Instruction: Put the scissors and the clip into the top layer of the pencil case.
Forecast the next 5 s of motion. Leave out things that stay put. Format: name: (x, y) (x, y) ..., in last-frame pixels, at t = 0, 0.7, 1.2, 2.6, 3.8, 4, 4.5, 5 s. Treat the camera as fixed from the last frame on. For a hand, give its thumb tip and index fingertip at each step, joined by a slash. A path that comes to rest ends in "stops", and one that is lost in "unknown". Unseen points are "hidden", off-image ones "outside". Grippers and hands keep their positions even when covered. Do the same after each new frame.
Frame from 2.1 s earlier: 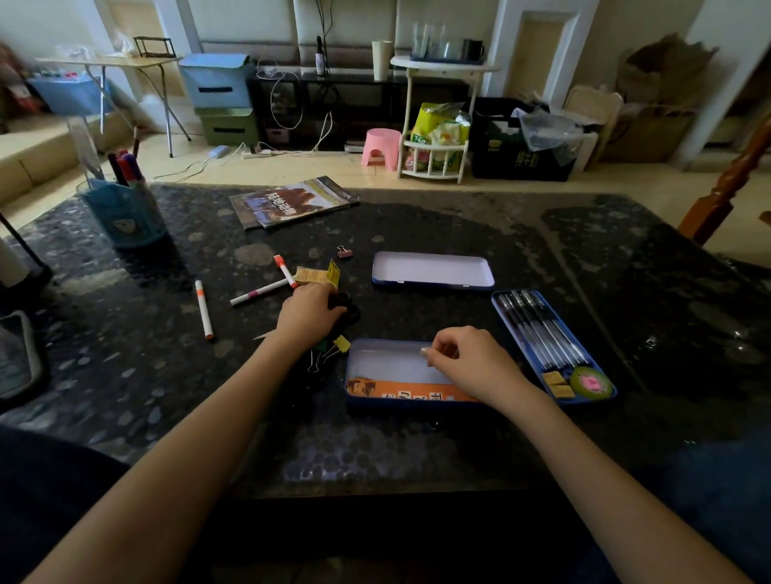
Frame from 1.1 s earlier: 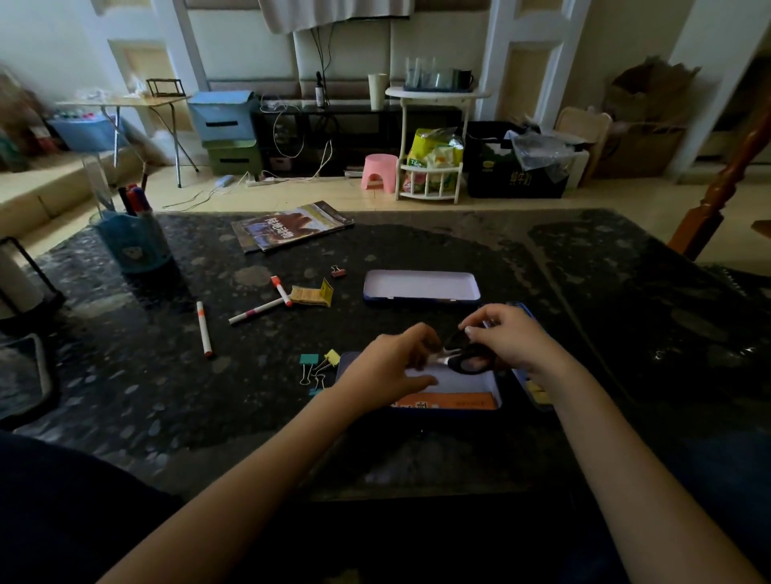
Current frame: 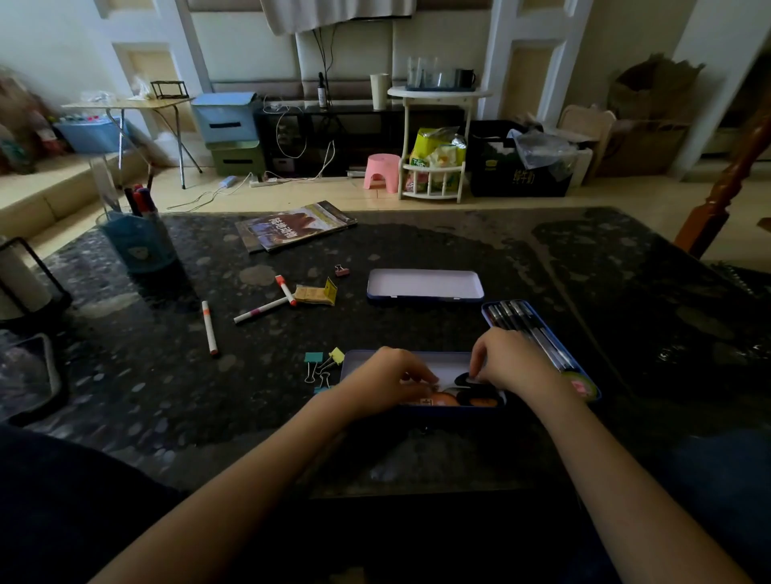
teal binder clip: (313, 360) (313, 364) (354, 359) (353, 396) (348, 392) stops
blue-green binder clip: (323, 387) (323, 387) (323, 387) hidden (362, 352) (368, 356) (380, 393) hidden
left hand: (428, 387)/(441, 377) (311, 362)/(321, 350) (354, 362)/(365, 344) (335, 385)/(326, 371) (370, 356)/(360, 355) (376, 365)/(364, 366) (369, 392)/(377, 384) (365, 392)/(380, 392)
right hand: (473, 369)/(468, 373) (442, 359)/(430, 359) (388, 356)/(381, 335) (377, 388)/(356, 382) (368, 351)/(358, 361) (369, 355)/(365, 370) (383, 380)/(384, 395) (373, 394)/(381, 389)

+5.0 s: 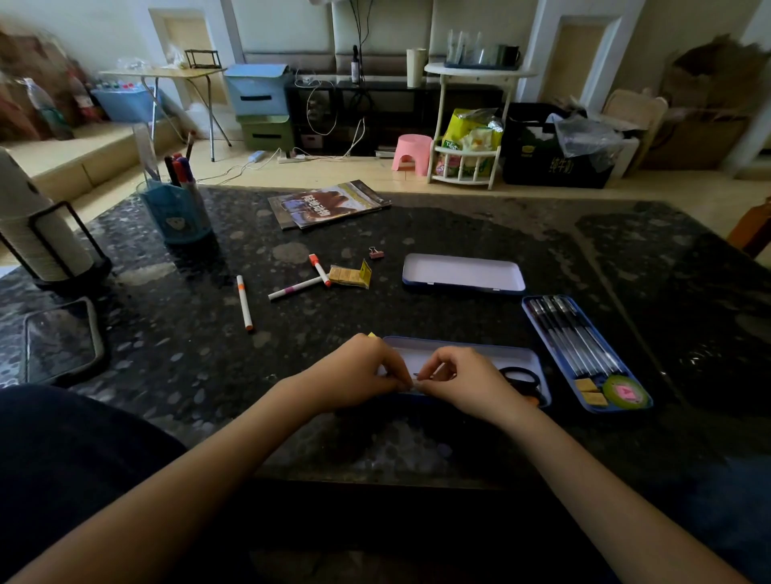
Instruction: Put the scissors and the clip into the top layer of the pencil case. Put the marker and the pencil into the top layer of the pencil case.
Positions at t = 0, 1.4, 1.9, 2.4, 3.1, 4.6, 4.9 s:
yellow binder clip: (372, 335) (362, 329) (410, 330) (440, 383) (432, 388) stops
pink binder clip: (376, 253) (376, 253) (376, 253) (376, 253) (376, 253) (365, 240) (386, 268)
left hand: (403, 380)/(417, 381) (361, 328)/(361, 320) (418, 342)/(404, 325) (408, 370)/(421, 358) (397, 370)/(412, 369) (362, 247)/(367, 240) (405, 271)/(408, 256)
right hand: (410, 383)/(418, 378) (417, 360)/(416, 364) (421, 345)/(418, 342) (455, 380)/(458, 381) (434, 388)/(431, 380) (372, 249)/(369, 246) (403, 266)/(399, 260)

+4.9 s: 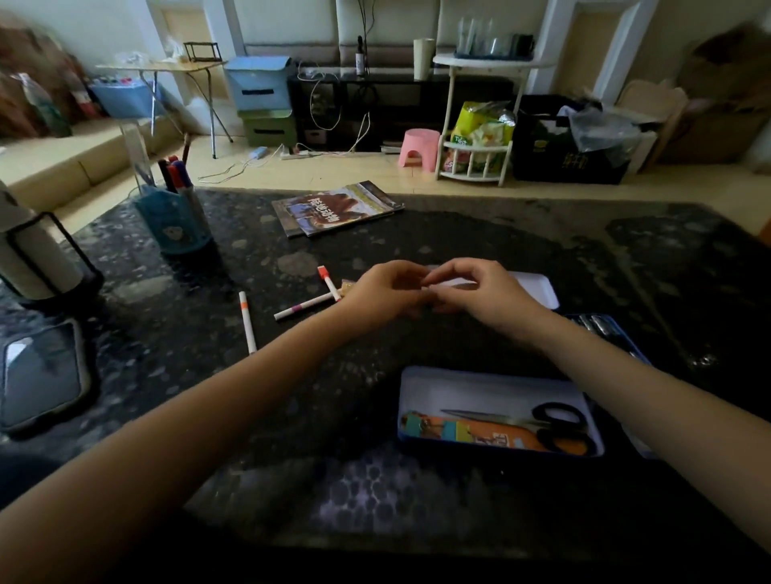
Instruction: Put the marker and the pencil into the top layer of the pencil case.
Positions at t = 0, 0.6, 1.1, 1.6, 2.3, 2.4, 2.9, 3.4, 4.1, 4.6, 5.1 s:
pink binder clip: (407, 290) (493, 405) (512, 438) (498, 439) (486, 435) (487, 433) (492, 435) stops
white marker with purple band: (305, 306) (305, 306) (305, 306) (305, 306) (305, 306) (305, 306) (305, 306) (305, 306) (304, 305) (293, 290) (442, 346)
left hand: (431, 294)/(433, 276) (481, 399)/(482, 397) (442, 416)/(485, 422) (441, 422)/(483, 426) (444, 433)/(484, 436) (449, 434)/(486, 434) (444, 430)/(479, 432) (439, 415)/(476, 412) (289, 314)/(292, 308) (279, 282)/(291, 277) (405, 337)/(405, 328)
right hand: (429, 289)/(423, 282) (496, 416)/(481, 378) (500, 443)/(479, 406) (491, 437)/(476, 413) (471, 435)/(468, 418) (472, 434)/(471, 416) (469, 434)/(470, 418) (475, 404)/(472, 402) (329, 295)/(310, 293) (309, 295)/(305, 291) (452, 337)/(435, 329)

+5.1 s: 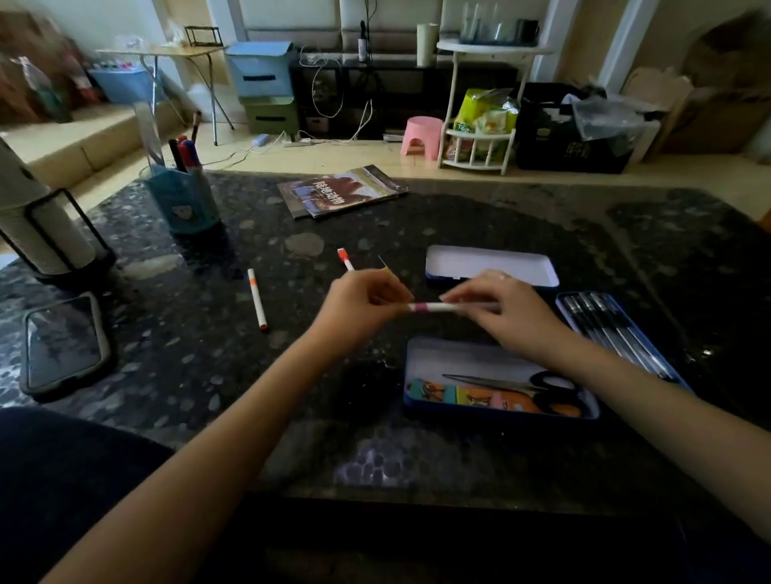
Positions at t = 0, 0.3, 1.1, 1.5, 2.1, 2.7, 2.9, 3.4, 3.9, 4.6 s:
white marker with purple band: (448, 307) (469, 352) (467, 355) (486, 363) stops
white marker with red cap: (347, 261) (347, 261) (347, 261) (347, 253) (401, 266) (504, 349) (480, 359) (455, 368) (458, 364) (459, 362)
left hand: (412, 307)/(411, 298) (431, 344)/(440, 341) (424, 350)/(434, 339) (357, 287)/(373, 256) (377, 282)/(389, 261) (444, 351)/(442, 344) (440, 352)/(441, 341) (427, 341)/(437, 332) (436, 358)/(440, 335) (432, 355)/(439, 336)
right hand: (456, 307)/(440, 300) (485, 357)/(485, 358) (472, 353)/(464, 333) (409, 288)/(404, 281) (404, 276)/(404, 267) (532, 334)/(531, 334) (506, 343)/(509, 344) (482, 363)/(484, 360) (480, 360)/(485, 360) (502, 342)/(501, 345)

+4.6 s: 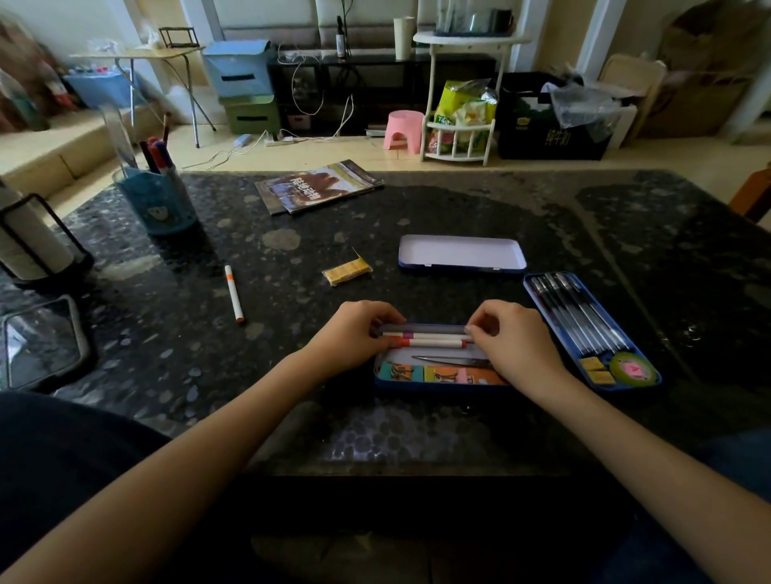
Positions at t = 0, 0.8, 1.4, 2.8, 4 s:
white marker with orange band: (234, 294) (231, 289) (386, 294) (439, 349) (440, 352)
left hand: (402, 338)/(407, 320) (230, 293)/(210, 303) (402, 303)/(413, 313) (404, 342)/(411, 334) (386, 317)/(394, 314)
right hand: (467, 322)/(466, 325) (449, 329)/(449, 332) (402, 349)/(402, 313) (459, 348)/(464, 348) (461, 326)/(463, 325)

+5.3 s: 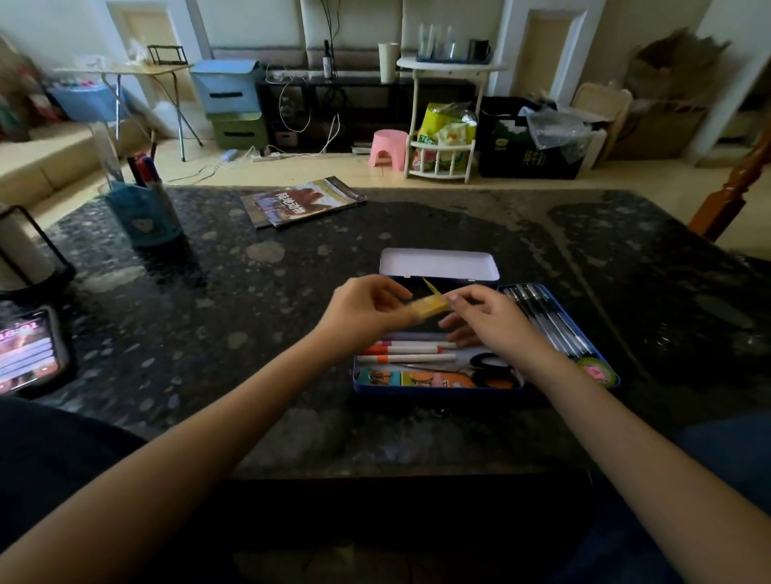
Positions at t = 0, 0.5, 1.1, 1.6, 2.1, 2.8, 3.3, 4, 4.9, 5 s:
eraser in yellow packet: (430, 303) (443, 328) (457, 336) (430, 349) (454, 351) (413, 350) (404, 360) stops
left hand: (421, 314)/(410, 296) (411, 355)/(415, 327) (401, 369)/(416, 365) (396, 350)/(403, 332) (409, 366)/(426, 361) (376, 335)/(390, 339) (378, 338)/(391, 338) (379, 356)/(396, 340) (376, 352)/(392, 338) (376, 348)/(391, 332)
right hand: (449, 296)/(441, 301) (452, 311)/(451, 301) (466, 317)/(457, 317) (445, 341)/(441, 332) (472, 342)/(461, 335) (430, 339)/(423, 330) (418, 348)/(412, 340) (423, 352)/(410, 344) (431, 344)/(408, 341) (434, 340)/(410, 333)

